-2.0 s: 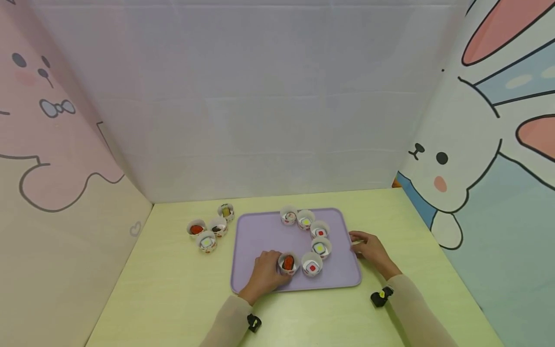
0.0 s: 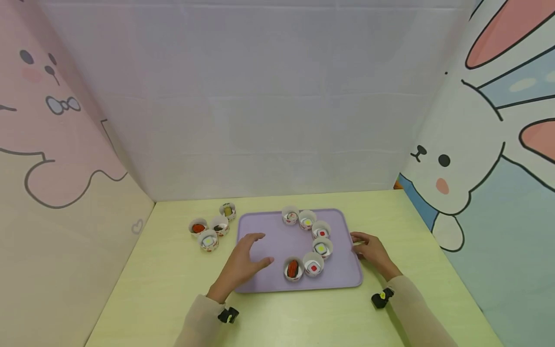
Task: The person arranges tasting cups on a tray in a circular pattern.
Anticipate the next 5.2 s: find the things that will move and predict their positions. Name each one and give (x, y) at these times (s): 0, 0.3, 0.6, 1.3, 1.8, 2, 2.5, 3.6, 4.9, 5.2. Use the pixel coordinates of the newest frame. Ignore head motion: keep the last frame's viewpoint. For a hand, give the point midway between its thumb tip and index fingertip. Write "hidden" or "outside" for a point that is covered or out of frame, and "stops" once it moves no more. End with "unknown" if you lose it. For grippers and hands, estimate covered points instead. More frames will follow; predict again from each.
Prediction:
left hand: (268, 247) (255, 238) (241, 229) (203, 224) (186, 228) (186, 232) (188, 230) (196, 229) (190, 223) (194, 224)

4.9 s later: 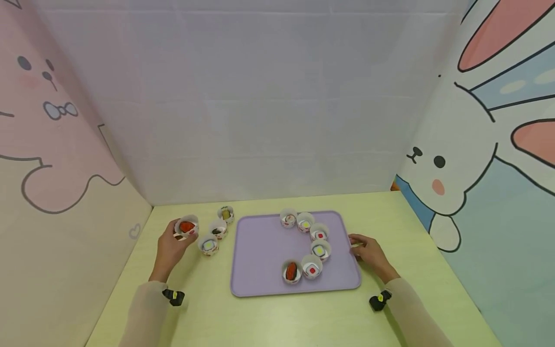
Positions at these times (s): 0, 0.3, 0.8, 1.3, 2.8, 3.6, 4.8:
paper cup with red-orange sushi: (187, 227) (190, 228) (207, 230) (232, 234) (271, 255) (274, 261) (272, 266)
left hand: (189, 227) (192, 228) (209, 231) (235, 235) (272, 258) (275, 262) (270, 266)

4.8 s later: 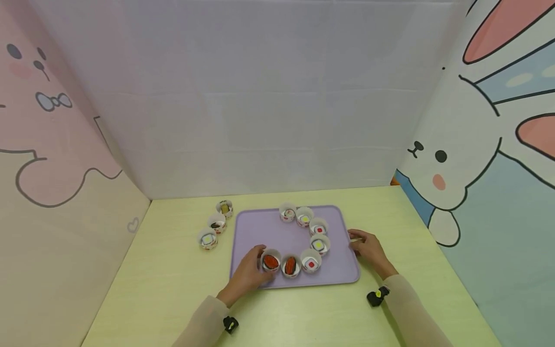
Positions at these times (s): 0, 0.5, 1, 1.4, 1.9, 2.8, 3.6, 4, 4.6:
left hand: (269, 260) (259, 247) (245, 234) (232, 224) (211, 218) (203, 226) (210, 234) (208, 239) (205, 241)

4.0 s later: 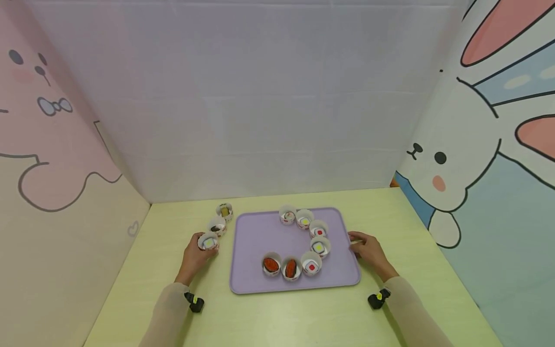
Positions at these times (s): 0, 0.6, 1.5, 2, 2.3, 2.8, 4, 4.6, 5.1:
paper cup with pale green sushi: (208, 242) (206, 245) (204, 235) (216, 230) (225, 228) (243, 231) (258, 243) (261, 246) (263, 248)
left hand: (208, 242) (205, 244) (206, 233) (218, 229) (228, 228) (245, 230) (259, 244) (260, 247) (260, 249)

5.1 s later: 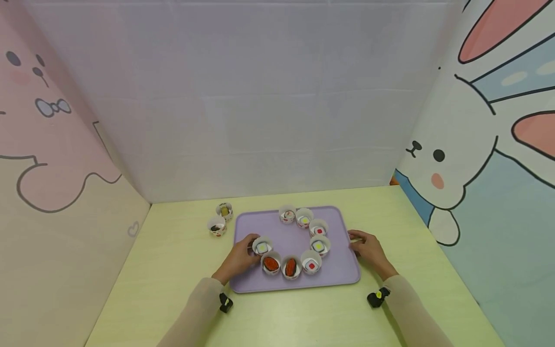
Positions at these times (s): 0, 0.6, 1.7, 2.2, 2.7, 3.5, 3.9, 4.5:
left hand: (260, 248) (252, 244) (237, 225) (226, 220) (214, 214) (213, 218) (212, 219) (215, 224)

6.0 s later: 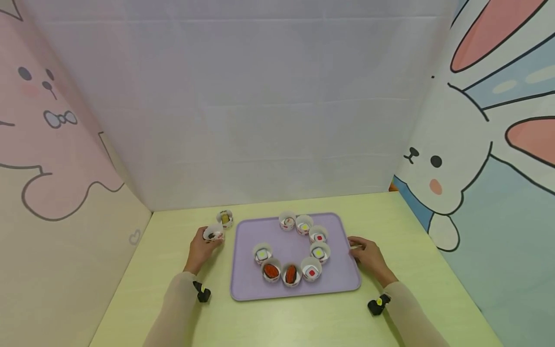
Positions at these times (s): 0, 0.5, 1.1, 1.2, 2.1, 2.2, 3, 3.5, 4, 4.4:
paper cup with dark sushi: (213, 234) (213, 227) (230, 220) (234, 220) (253, 227) (253, 228) (256, 234) (260, 236) stops
left hand: (214, 233) (215, 226) (233, 219) (236, 219) (254, 227) (254, 228) (256, 234) (257, 235) (255, 238) (251, 234)

